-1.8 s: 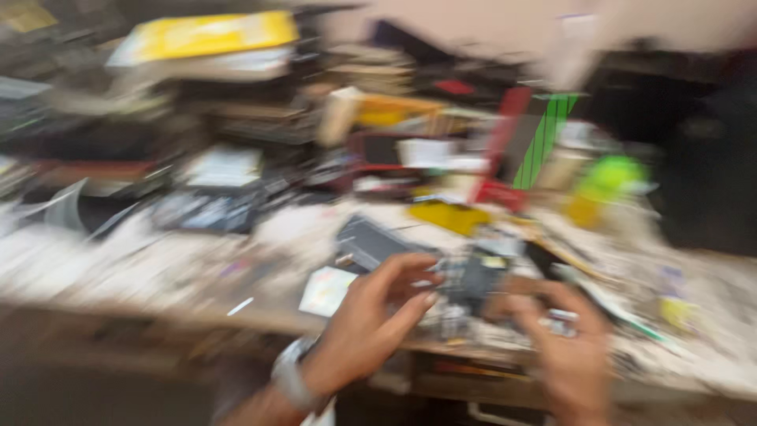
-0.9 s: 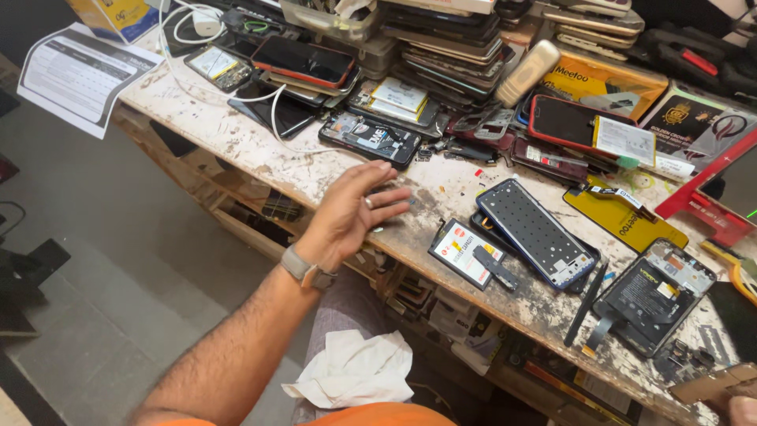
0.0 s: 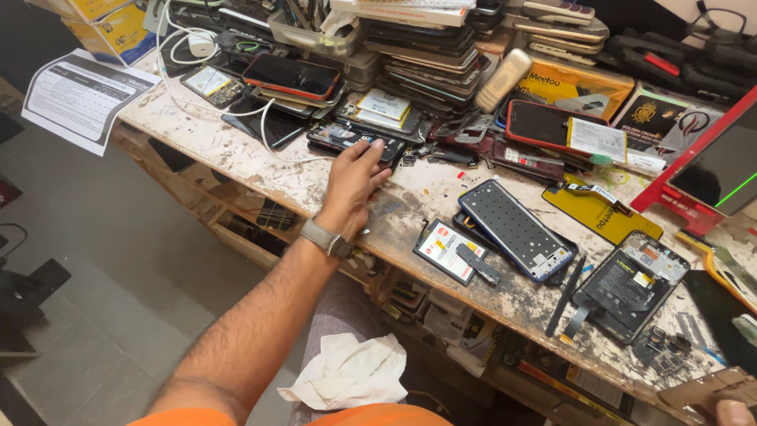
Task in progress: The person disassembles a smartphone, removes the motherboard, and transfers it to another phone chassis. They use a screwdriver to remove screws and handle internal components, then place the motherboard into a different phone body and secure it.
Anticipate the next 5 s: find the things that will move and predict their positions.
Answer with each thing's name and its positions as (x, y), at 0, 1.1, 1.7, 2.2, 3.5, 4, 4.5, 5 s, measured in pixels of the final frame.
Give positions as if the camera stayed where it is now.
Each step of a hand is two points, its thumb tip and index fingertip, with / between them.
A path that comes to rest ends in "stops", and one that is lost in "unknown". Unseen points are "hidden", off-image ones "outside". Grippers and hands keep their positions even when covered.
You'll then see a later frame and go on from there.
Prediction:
open phone chassis with black POWER battery: (355, 143) (452, 346) (464, 387) stops
phone motherboard: (705, 392) (584, 333) (491, 335) (505, 331) (501, 341) (496, 348) stops
small metal screwdriver: hidden (655, 362) (542, 346) (574, 354) (562, 361) (552, 369) (543, 358) (544, 351)
left hand: (378, 143)/(370, 141) (424, 370)/(445, 313) (453, 374)/(468, 359) (452, 375)/(466, 361) (454, 379)/(468, 362) (455, 380)/(467, 360) (456, 386)/(469, 362) (455, 390)/(469, 363)
right hand: (680, 335)/(704, 329) (595, 343)/(623, 321) (500, 338)/(508, 317) (527, 348)/(529, 334) (522, 352)/(518, 326) (515, 358)/(511, 336) stops

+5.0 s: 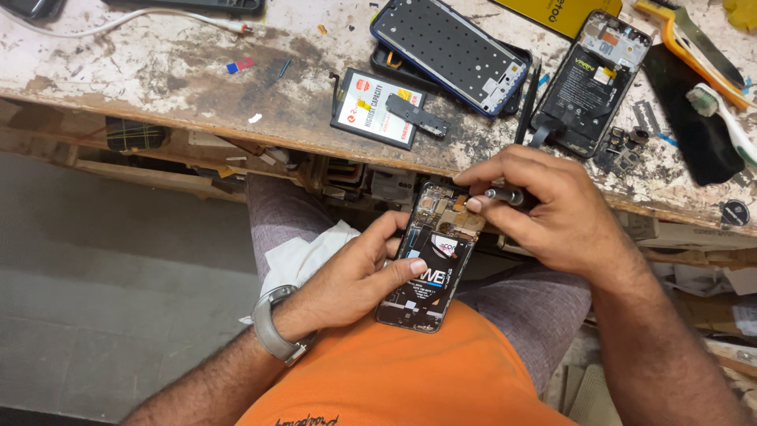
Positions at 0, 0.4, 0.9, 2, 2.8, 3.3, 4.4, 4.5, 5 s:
phone motherboard: (451, 211) (445, 211) (444, 207) (436, 211) stops
small metal screwdriver: (509, 195) (507, 194) (512, 202) (512, 211) (468, 224) (467, 266) (477, 251) (478, 247) (481, 254)
right hand: (483, 207)/(469, 186) (472, 202)/(478, 183) (477, 215)/(476, 187) (478, 207)/(475, 194) (443, 252)/(457, 197) (443, 244)/(448, 199) (446, 239)/(452, 200) (446, 242)/(454, 203) (447, 246)/(459, 207)

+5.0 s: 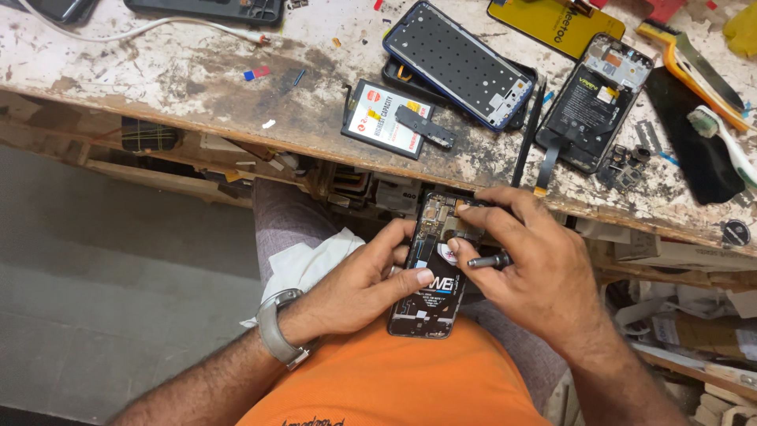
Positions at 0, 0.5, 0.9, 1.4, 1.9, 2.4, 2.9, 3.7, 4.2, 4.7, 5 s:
phone motherboard: (447, 218) (441, 225) (439, 226) (451, 229) (453, 225) (445, 229) (449, 233) (455, 226) (452, 226) stops
small metal screwdriver: (490, 260) (480, 270) (479, 273) (519, 271) (523, 269) (503, 273) (488, 266) (522, 250) (517, 242) (516, 244) (520, 237)
left hand: (425, 276)/(434, 235) (407, 242)/(419, 222) (408, 241)/(412, 226) (410, 244)/(422, 205) (411, 242)/(423, 225) (409, 242)/(423, 236) (409, 242)/(423, 228) (411, 245)/(418, 191) stops
right hand: (456, 252)/(469, 214) (445, 254)/(462, 213) (445, 258)/(457, 211) (485, 249)/(487, 217) (484, 249)/(489, 215) (463, 256)/(471, 222) (446, 262)/(466, 215) (479, 232)/(492, 219) (478, 226)/(490, 212) stops

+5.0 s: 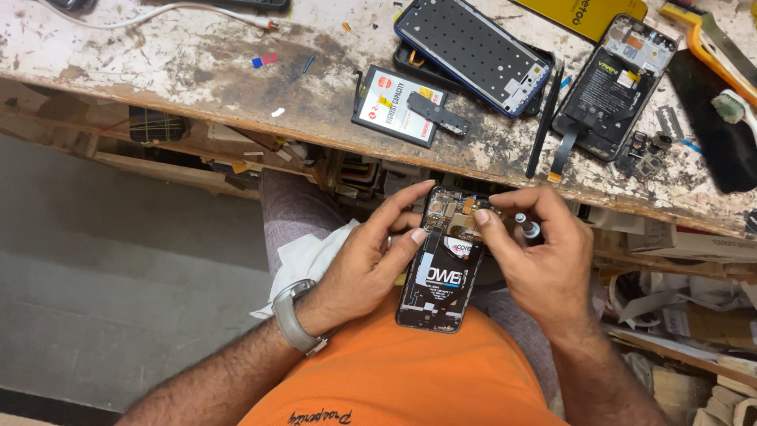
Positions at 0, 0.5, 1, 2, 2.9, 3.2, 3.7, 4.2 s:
small metal screwdriver: (529, 227) (529, 229) (521, 237) (528, 210) stops
left hand: (419, 235)/(429, 184) (431, 227)/(436, 208) (425, 223)/(432, 213) (426, 219)/(429, 214) (437, 208)/(434, 215) (435, 205)/(433, 213) (427, 204)/(429, 211) (427, 205)/(436, 208)
right hand: (485, 213)/(498, 205) (485, 215)/(500, 208) (479, 217)/(497, 207) (478, 210)/(489, 201) (482, 217)/(491, 211) (477, 222)/(486, 216) (488, 216)/(486, 204) (488, 221)/(486, 206)

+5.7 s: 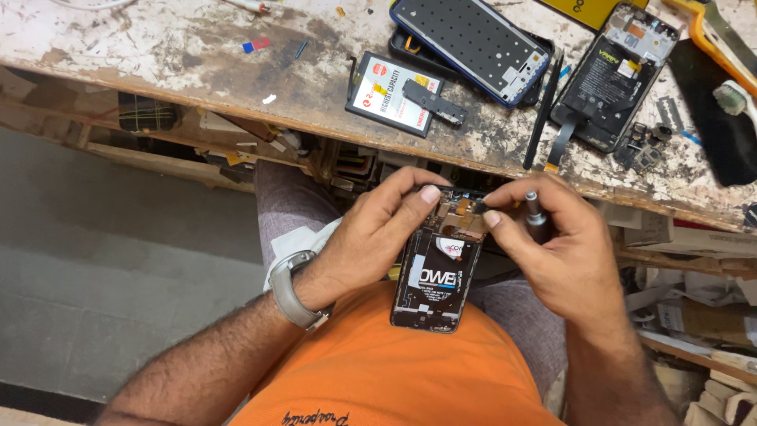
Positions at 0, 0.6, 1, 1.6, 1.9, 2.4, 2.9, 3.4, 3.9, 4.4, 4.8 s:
small metal screwdriver: (535, 213) (527, 217) (528, 211) (544, 212) (529, 216) (512, 207) (504, 212) (522, 222) (521, 229) stops
left hand: (429, 194)/(442, 191) (425, 196)/(445, 190) (436, 217)/(447, 186) (443, 236)/(453, 170) (437, 225)/(451, 177) (433, 225)/(445, 179) (417, 233)/(435, 185) (421, 233)/(440, 176) (424, 228)/(437, 173) (415, 239)/(438, 169) (423, 225)/(440, 163)
right hand: (491, 216)/(491, 201) (485, 216)/(483, 196) (490, 207)/(489, 193) (505, 202)/(506, 195) (491, 206)/(493, 199) (482, 210)/(475, 193) (483, 216)/(469, 194) (490, 226)/(496, 191) (483, 233)/(497, 192) (487, 229)/(501, 191) (491, 224)/(510, 189)

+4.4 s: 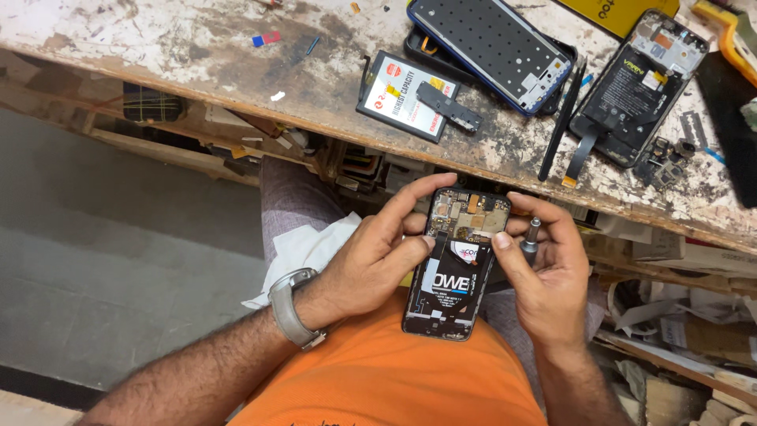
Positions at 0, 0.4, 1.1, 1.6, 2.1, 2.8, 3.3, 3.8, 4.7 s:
small metal screwdriver: (531, 238) (534, 239) (548, 237) (533, 267) (533, 261) (543, 235) (551, 227) (561, 239) (557, 233)
left hand: (424, 246)/(451, 176) (433, 232)/(453, 170) (442, 237)/(464, 170) (434, 240)/(440, 201) (430, 237)/(435, 214) (428, 235)/(436, 216) (428, 238)/(435, 199) (430, 241)/(436, 190) (435, 241)/(443, 182)
right hand: (497, 238)/(514, 201) (502, 233)/(523, 199) (507, 240)/(521, 203) (495, 257)/(511, 217) (490, 257)/(511, 219) (501, 231)/(507, 200) (507, 219)/(510, 201) (519, 225)/(525, 204) (511, 226)/(514, 202)

